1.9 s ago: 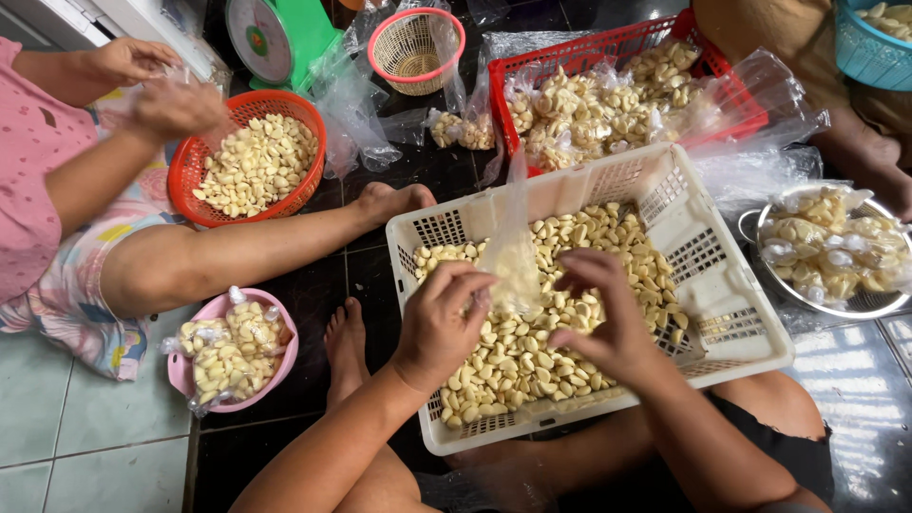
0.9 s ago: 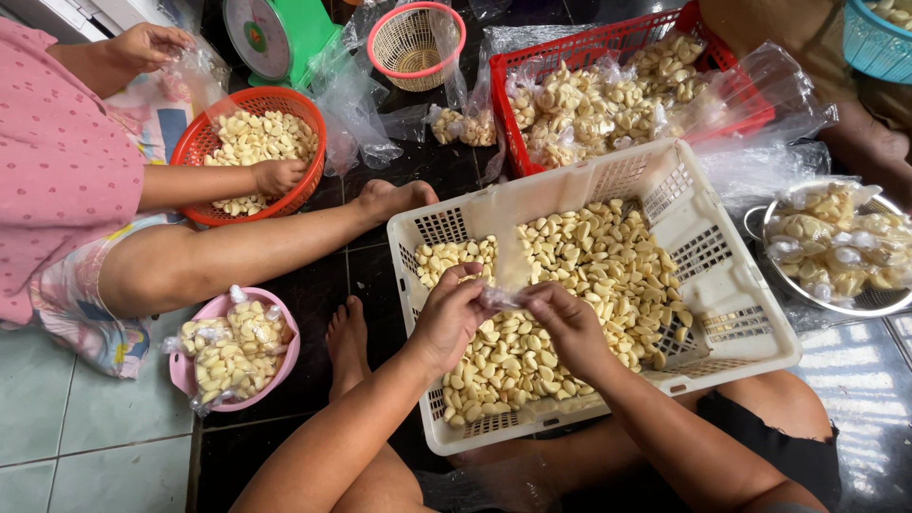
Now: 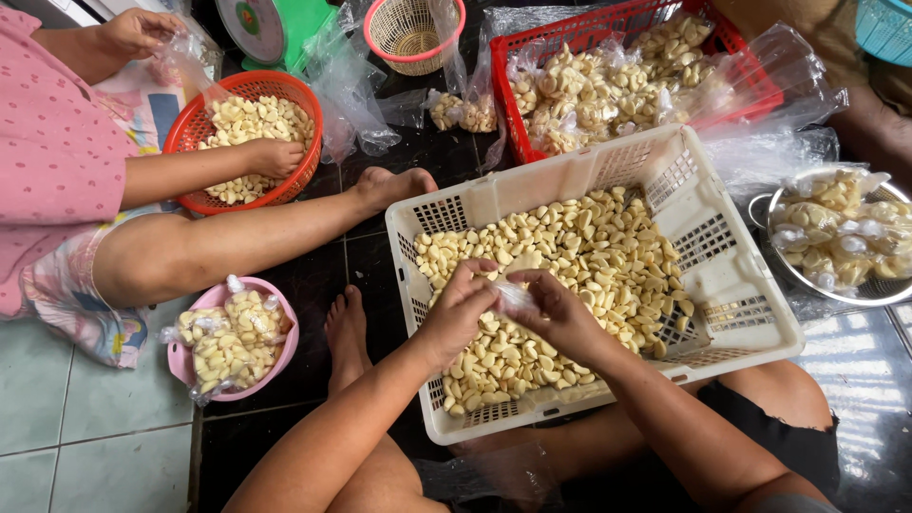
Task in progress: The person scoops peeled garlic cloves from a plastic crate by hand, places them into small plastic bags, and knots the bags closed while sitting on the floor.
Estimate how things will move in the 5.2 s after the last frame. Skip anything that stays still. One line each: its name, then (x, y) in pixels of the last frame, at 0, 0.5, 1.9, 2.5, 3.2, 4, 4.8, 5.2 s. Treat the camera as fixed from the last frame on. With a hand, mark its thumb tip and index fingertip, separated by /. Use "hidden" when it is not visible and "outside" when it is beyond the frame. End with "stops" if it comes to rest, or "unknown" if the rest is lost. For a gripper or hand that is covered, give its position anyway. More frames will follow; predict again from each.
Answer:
small clear plastic bag: (514, 295) (501, 287) (499, 320) (506, 322) (496, 302) (507, 298) (505, 303) (503, 312)
handful of peeled garlic cloves: hidden hidden hidden hidden hidden (512, 260) (507, 307) hidden
left hand: (494, 294)/(499, 272) (482, 292)/(483, 284) (489, 300)/(488, 297) (499, 302)/(496, 297) (480, 283)/(479, 280) (486, 274)/(488, 272) (488, 282)/(487, 281) (493, 287)/(491, 286)
right hand: (504, 323)/(508, 283) (527, 301)/(516, 298) (526, 265)/(530, 245) (525, 297)/(535, 262) (531, 266)/(532, 259) (524, 255)/(522, 249) (506, 295)/(510, 256) (517, 313)/(505, 291)

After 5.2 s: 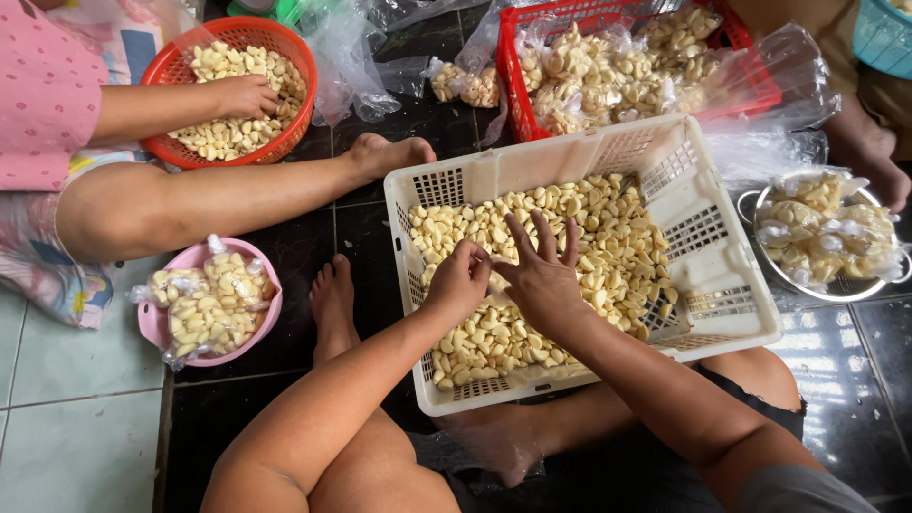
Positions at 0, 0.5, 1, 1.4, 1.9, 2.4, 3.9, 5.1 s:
small clear plastic bag: (497, 288) (501, 279) (488, 282) (491, 284) (499, 286) (499, 284) (503, 263) (529, 268)
left hand: (489, 263)/(487, 262) (492, 273)/(480, 258) (479, 285)/(460, 249) (474, 279)/(463, 248) (493, 280)/(476, 252) (486, 261)/(484, 259) (481, 241)/(481, 238) (512, 307)/(505, 291)
right hand: (511, 290)/(500, 268) (525, 311)/(514, 251) (517, 334)/(515, 275) (534, 301)/(518, 283) (499, 282)/(513, 266) (511, 263)/(514, 245) (540, 209)/(540, 203) (567, 247)/(552, 181)

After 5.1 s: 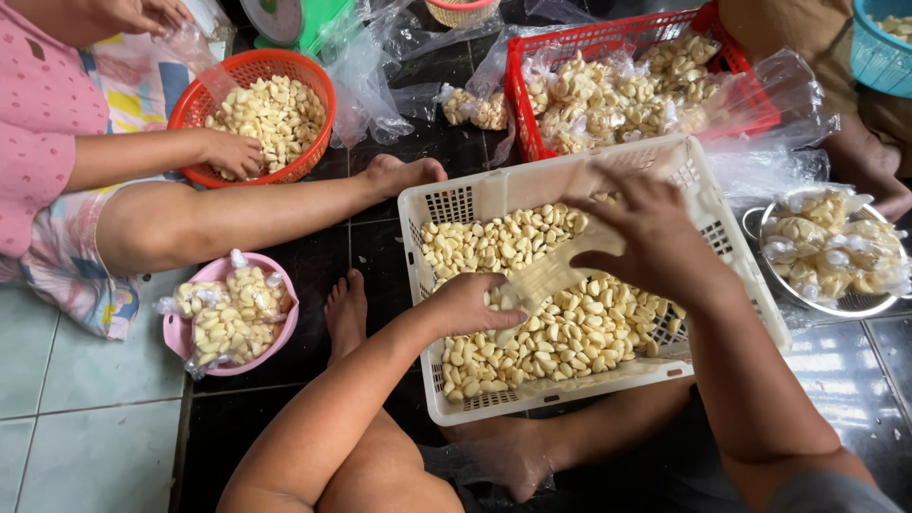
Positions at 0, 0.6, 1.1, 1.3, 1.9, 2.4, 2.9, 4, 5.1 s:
small clear plastic bag: (539, 282) (575, 270) (548, 254) (578, 325) (574, 328) (556, 303) (556, 255) (553, 273) (835, 238)
left hand: (523, 320)/(516, 305) (523, 323)/(506, 286) (505, 260)/(538, 322) (505, 264)/(532, 289) (529, 337)/(543, 295) (515, 295)/(472, 249) (513, 272)/(477, 209) (536, 286)/(536, 250) (514, 265)/(506, 227)
right hand: (575, 261)/(559, 199) (800, 173)/(743, 125) (509, 262)/(518, 264) (509, 309)/(498, 312) (531, 313)/(524, 316) (523, 300)/(525, 297) (524, 291)/(522, 261) (541, 310)/(538, 282) (807, 242)/(838, 213)

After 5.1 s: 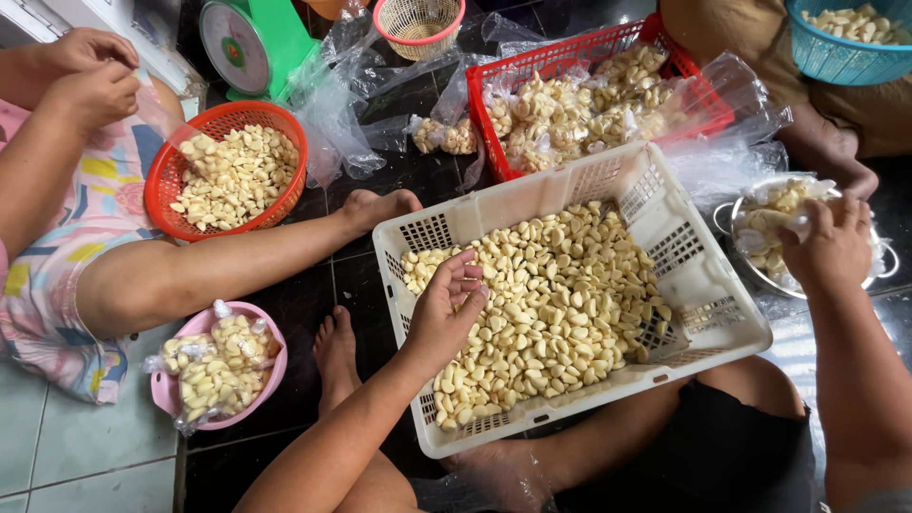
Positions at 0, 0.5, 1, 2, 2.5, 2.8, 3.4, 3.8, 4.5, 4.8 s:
small clear plastic bag: (798, 228) (844, 238) (854, 256) hidden hidden hidden hidden hidden hidden hidden
small clear plastic bag: hidden hidden hidden (517, 271) (531, 260) (518, 291) (503, 300) (505, 313) (507, 329) (504, 335)
left hand: (485, 291)/(474, 254) (471, 287)/(466, 256) (474, 288)/(473, 258) (519, 315)/(488, 266) (500, 326)/(496, 318) (500, 306)/(504, 306) (507, 331)/(501, 325) (489, 312)/(485, 297) (503, 325)/(499, 316) (504, 336)/(501, 327)
right hand: (777, 233)/(802, 201) (809, 233)/(859, 229) (541, 503)/(511, 497) (548, 278)/(569, 270) (538, 296)/(535, 293) (513, 317)/(514, 297) (530, 317)/(526, 306) (516, 336)/(515, 302) (517, 337)/(512, 331) (506, 353)/(503, 328)

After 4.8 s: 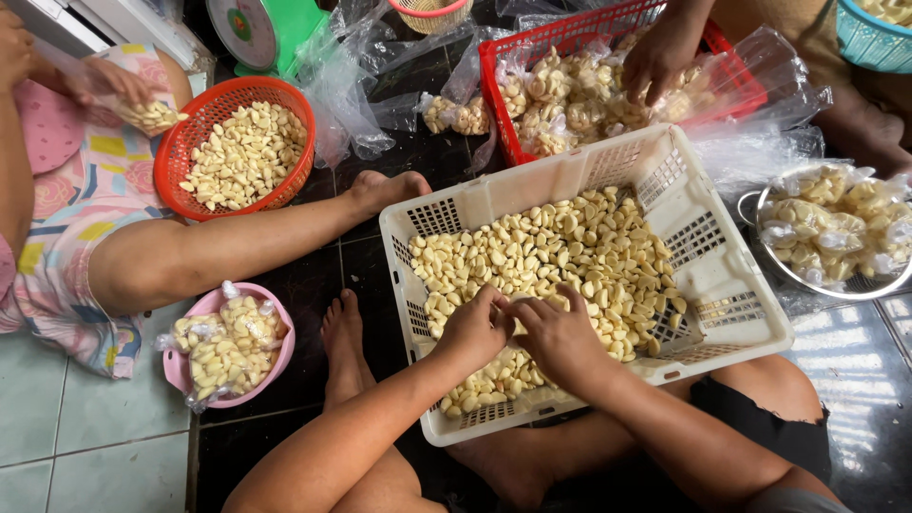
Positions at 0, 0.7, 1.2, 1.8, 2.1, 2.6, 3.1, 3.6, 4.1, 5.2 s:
small clear plastic bag: (510, 322) (500, 299) (494, 295) (505, 299) (506, 302) (510, 316) (515, 323) (515, 322) (515, 314) (514, 292)
handful of peeled garlic cloves: hidden hidden hidden (527, 226) (518, 242) (517, 268) hidden hidden hidden hidden
left hand: (510, 322)/(508, 314) (493, 295)/(485, 281) (487, 285)/(476, 278) (491, 280)/(483, 277) (487, 268)/(486, 269) (496, 265)/(493, 267) (510, 280)/(499, 278) (502, 284)/(494, 279) (503, 290)/(502, 280) (500, 307)/(505, 278)
right hand: (511, 340)/(509, 314) (518, 313)/(526, 282) (513, 307)/(523, 285) (521, 229)/(517, 225) (514, 235)/(512, 235) (528, 233)/(530, 220) (505, 265)/(507, 255) (525, 298)/(508, 285) (530, 306)/(529, 300) (526, 325)/(532, 309)

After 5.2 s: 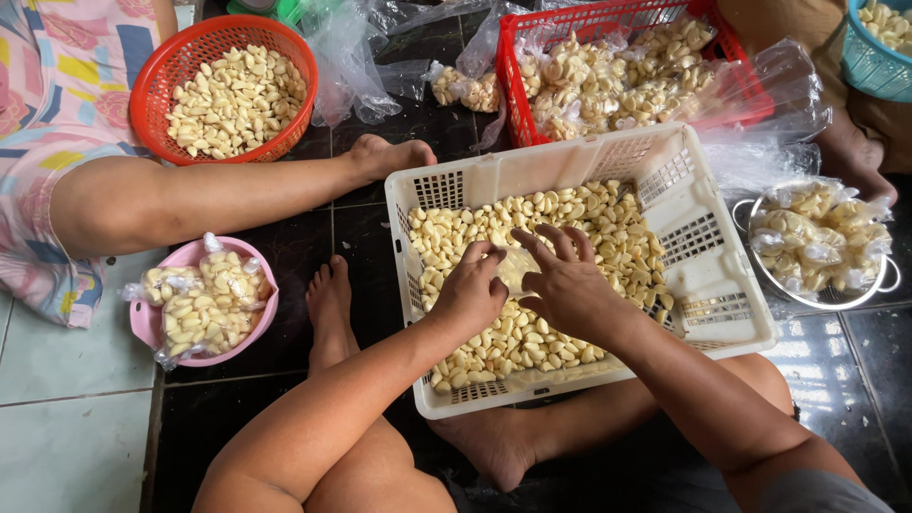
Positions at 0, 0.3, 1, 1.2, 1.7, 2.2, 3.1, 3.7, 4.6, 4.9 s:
small clear plastic bag: (514, 271) (514, 277) (518, 275) (516, 274) (512, 273) (505, 272) (496, 270) (500, 266) (490, 276) (478, 247)
left hand: (499, 285)/(506, 257) (505, 299)/(519, 266) (502, 295)/(506, 260) (499, 293)/(504, 258) (496, 289)/(501, 257) (497, 289)/(500, 255) (487, 281)/(491, 251) (489, 266)/(472, 230) (479, 250)/(475, 247) (459, 234)/(453, 222)
right hand: (523, 305)/(530, 290) (514, 299)/(511, 289) (537, 272)/(536, 265) (527, 319)/(534, 272) (559, 322)/(545, 307) (526, 286)/(504, 254) (516, 268)/(517, 250) (519, 251)/(516, 238) (502, 286)/(493, 252) (500, 252)/(512, 249)

